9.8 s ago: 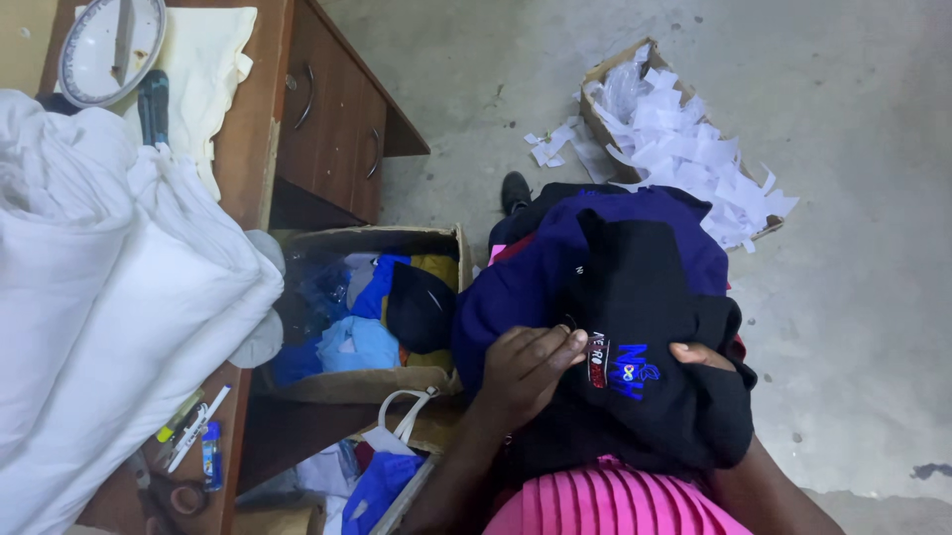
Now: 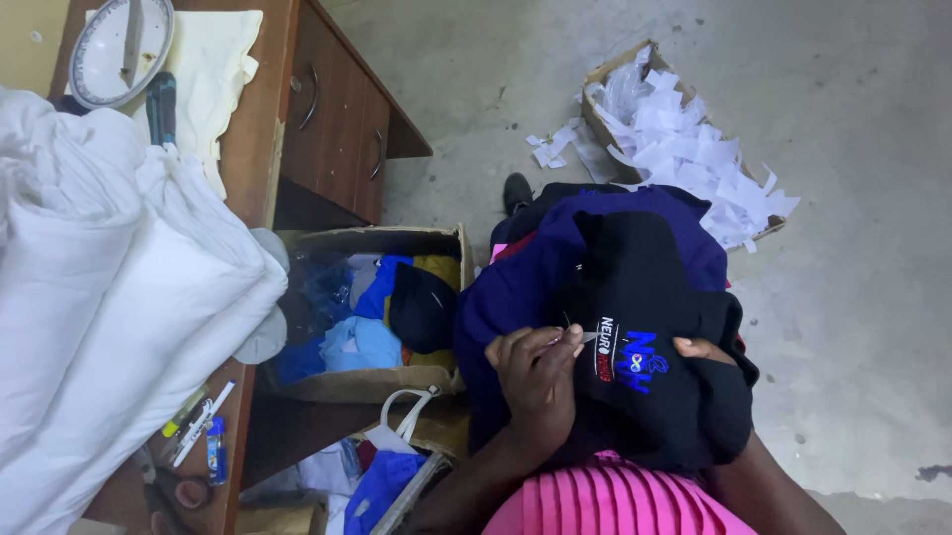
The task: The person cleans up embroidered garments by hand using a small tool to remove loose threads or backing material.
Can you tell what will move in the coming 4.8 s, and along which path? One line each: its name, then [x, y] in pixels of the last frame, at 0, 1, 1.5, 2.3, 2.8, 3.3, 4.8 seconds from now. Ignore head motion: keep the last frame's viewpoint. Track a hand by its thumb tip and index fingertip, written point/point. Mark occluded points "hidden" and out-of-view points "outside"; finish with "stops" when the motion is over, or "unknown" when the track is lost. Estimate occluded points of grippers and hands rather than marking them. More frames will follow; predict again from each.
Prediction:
pink thread snips: [577, 339] [592, 361] [586, 355] [579, 355] [594, 350] [587, 344] [571, 331]
left hand: [573, 340]/[577, 331] [591, 367]/[587, 346] [587, 368]/[584, 344] [582, 364]/[575, 339] [589, 359]/[585, 343] [585, 353]/[576, 334] [588, 328]/[590, 302]

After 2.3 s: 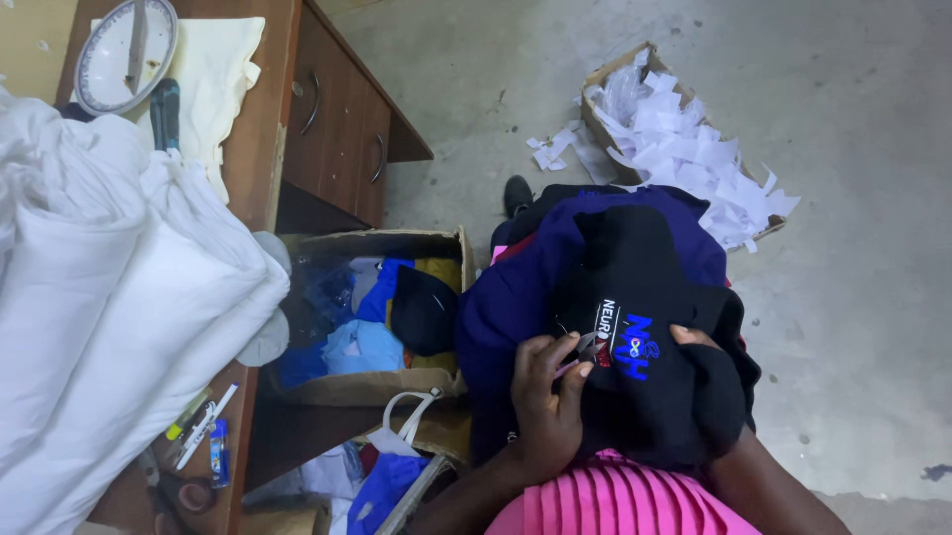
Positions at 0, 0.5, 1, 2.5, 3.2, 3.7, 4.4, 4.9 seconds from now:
pink thread snips: [579, 355] [593, 349] [586, 343] [571, 332] [580, 351] [586, 352] [589, 344] [588, 343]
left hand: [581, 364]/[574, 339] [588, 359]/[584, 343] [585, 353]/[575, 333] [588, 328]/[589, 303] [582, 365]/[579, 327] [586, 365]/[583, 332] [588, 355]/[585, 330] [588, 354]/[582, 326]
right hand: [674, 335]/[643, 323] [684, 337]/[662, 330] [691, 334]/[655, 328] [603, 341]/[604, 317] [628, 341]/[619, 313] stops

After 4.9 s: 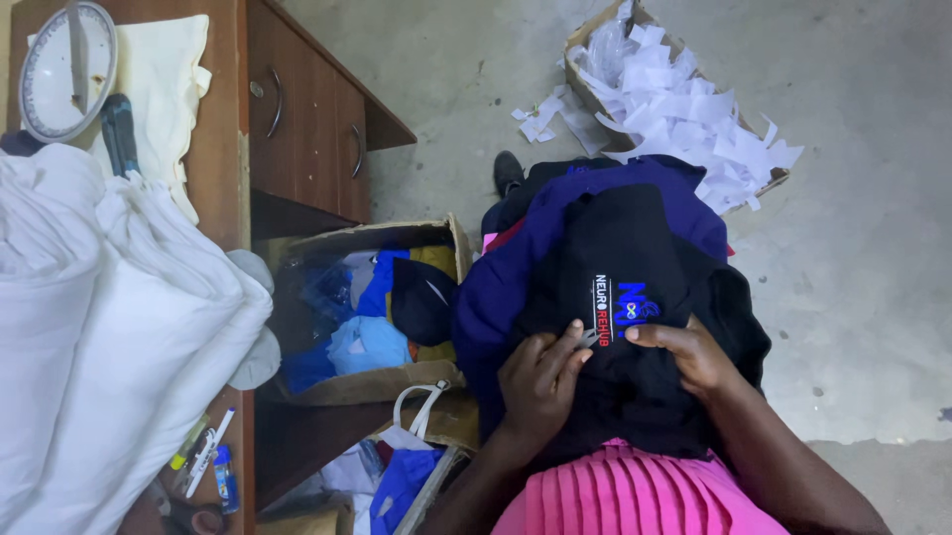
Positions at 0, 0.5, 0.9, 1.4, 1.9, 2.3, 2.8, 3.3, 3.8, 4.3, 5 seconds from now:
pink thread snips: [585, 340] [587, 350] [587, 351] [588, 349] [587, 347] [580, 340] [581, 339] [584, 338] [586, 337] [614, 370] [582, 324]
left hand: [586, 352]/[577, 324] [587, 360]/[580, 332] [586, 363]/[581, 335] [588, 361]/[583, 333] [584, 355]/[581, 331] [584, 351]/[576, 323] [583, 352]/[579, 324] [586, 350]/[586, 323] [586, 348]/[587, 325] [615, 397]/[642, 371] [586, 337]/[587, 302]
right hand: [629, 336]/[618, 299] [630, 333]/[619, 297] [633, 335]/[618, 298] [630, 335]/[620, 299] [633, 336]/[618, 305] [628, 342]/[618, 308] [629, 342]/[619, 306] [627, 342]/[628, 315] [628, 344]/[626, 313] [638, 357]/[628, 331] [632, 349]/[623, 313]

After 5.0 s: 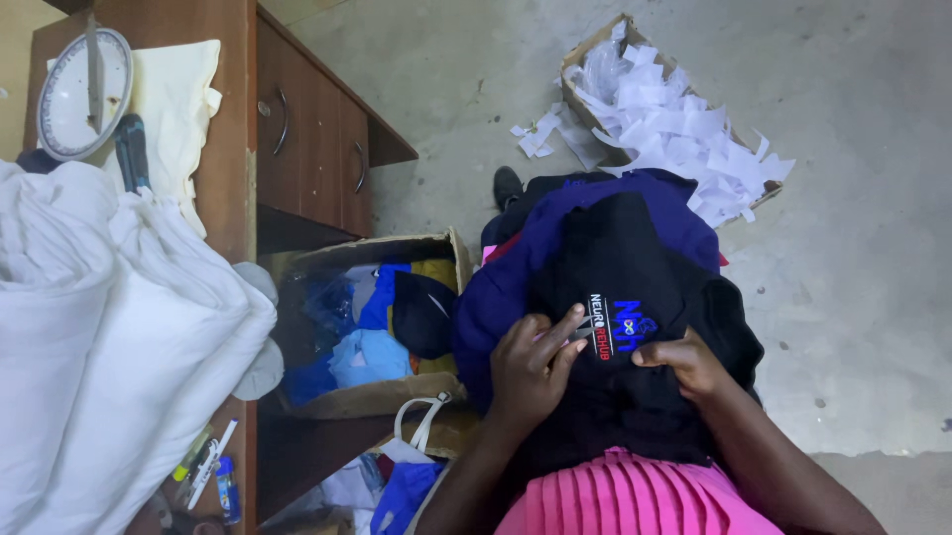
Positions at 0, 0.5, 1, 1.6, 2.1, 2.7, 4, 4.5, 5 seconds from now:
pink thread snips: [579, 331] [579, 331] [579, 325] [640, 338] [627, 358] [616, 360] [616, 386] [597, 403] [598, 401]
blue lighter: [228, 490] [228, 490] [228, 490] [228, 490] [228, 490] [384, 385] [553, 367] stops
left hand: [583, 344]/[584, 310] [582, 341]/[584, 308] [579, 335]/[579, 310] [634, 372]/[627, 327] [338, 365]/[299, 356] [395, 404]/[405, 365] [554, 350]/[579, 355] [548, 346]/[571, 380] [547, 344]/[570, 384]
right hand: [629, 356]/[620, 322] [629, 358]/[617, 325] [631, 360]/[620, 329] [673, 343]/[679, 294] [638, 336]/[641, 296] [622, 342]/[625, 330] [620, 367]/[620, 325] [600, 378]/[600, 356] [602, 381]/[604, 356]

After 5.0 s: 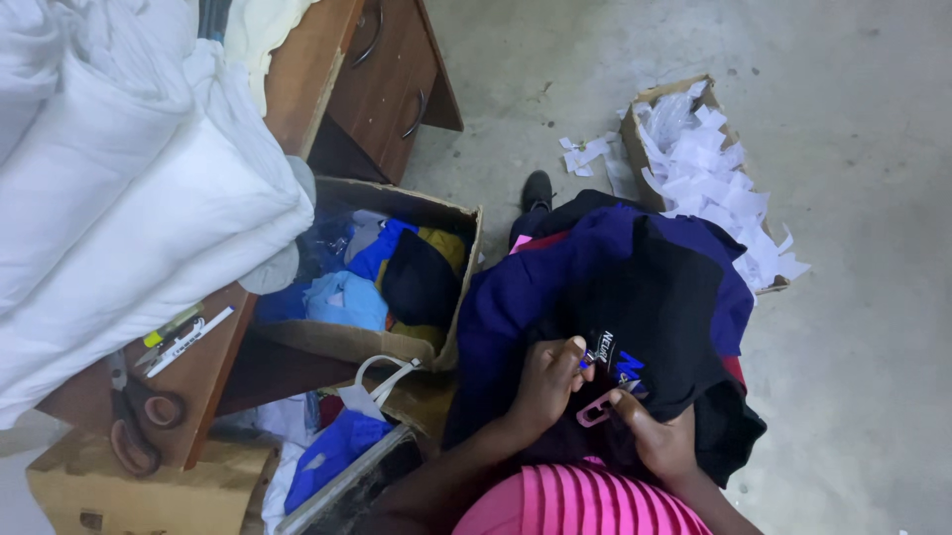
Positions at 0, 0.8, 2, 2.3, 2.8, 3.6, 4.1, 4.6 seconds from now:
black embroidered garment: [646, 354] [650, 362] [647, 357] [640, 354] [628, 356] [619, 350] [643, 349] [634, 355]
pink thread snips: [604, 406] [608, 406] [602, 412] [591, 405] [620, 403] [624, 380] [632, 360] [592, 337]
blue lighter: [583, 361] [583, 356] [587, 300] [587, 286] [452, 249] [197, 328] [215, 342] [215, 342]
left hand: [579, 337]/[585, 381] [580, 330]/[588, 374] [593, 296]/[608, 297] [599, 293]/[611, 290] [455, 255]/[464, 237] [204, 352]/[192, 327] [642, 396]/[643, 367] [581, 335]/[599, 314]
right hand: [614, 389]/[623, 367] [612, 397]/[618, 376] [611, 392]/[615, 400] [597, 385]/[605, 386] [630, 378]/[631, 367] [637, 355]/[636, 357] [631, 351]/[645, 360] [641, 351]/[629, 339]

